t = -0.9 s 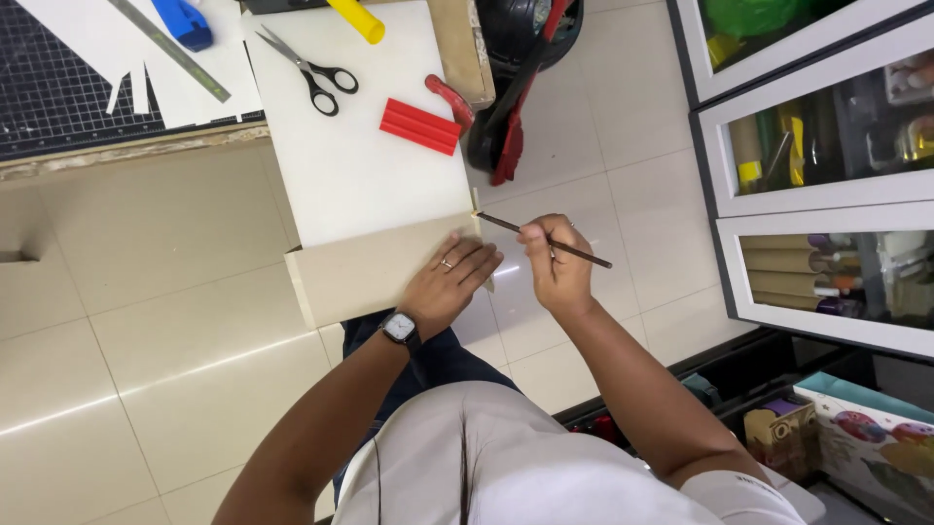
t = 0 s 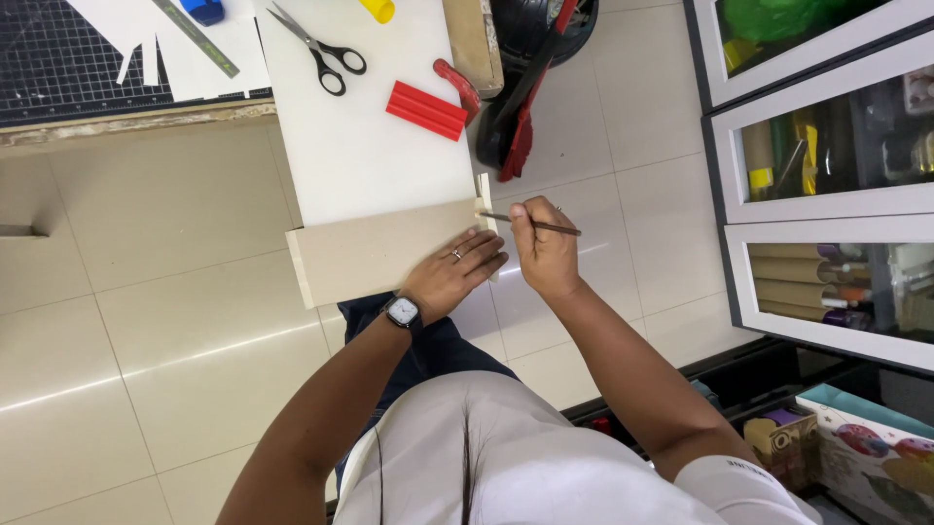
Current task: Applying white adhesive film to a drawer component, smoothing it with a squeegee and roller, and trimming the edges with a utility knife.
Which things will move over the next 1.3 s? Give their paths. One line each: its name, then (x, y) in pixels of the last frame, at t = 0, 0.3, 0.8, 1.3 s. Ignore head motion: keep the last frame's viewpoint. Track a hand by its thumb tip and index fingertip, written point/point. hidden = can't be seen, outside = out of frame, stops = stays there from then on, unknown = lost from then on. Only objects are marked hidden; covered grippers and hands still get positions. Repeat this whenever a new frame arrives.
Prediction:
thin dark-handled brush: (530, 223) (527, 220) (541, 282) (534, 288)
left hand: (489, 269)/(505, 256) (490, 268)/(506, 256) (467, 274)/(463, 230) (466, 273)/(463, 228)
right hand: (516, 207)/(516, 223) (516, 207)/(516, 222) (526, 262)/(529, 280) (523, 269)/(526, 286)

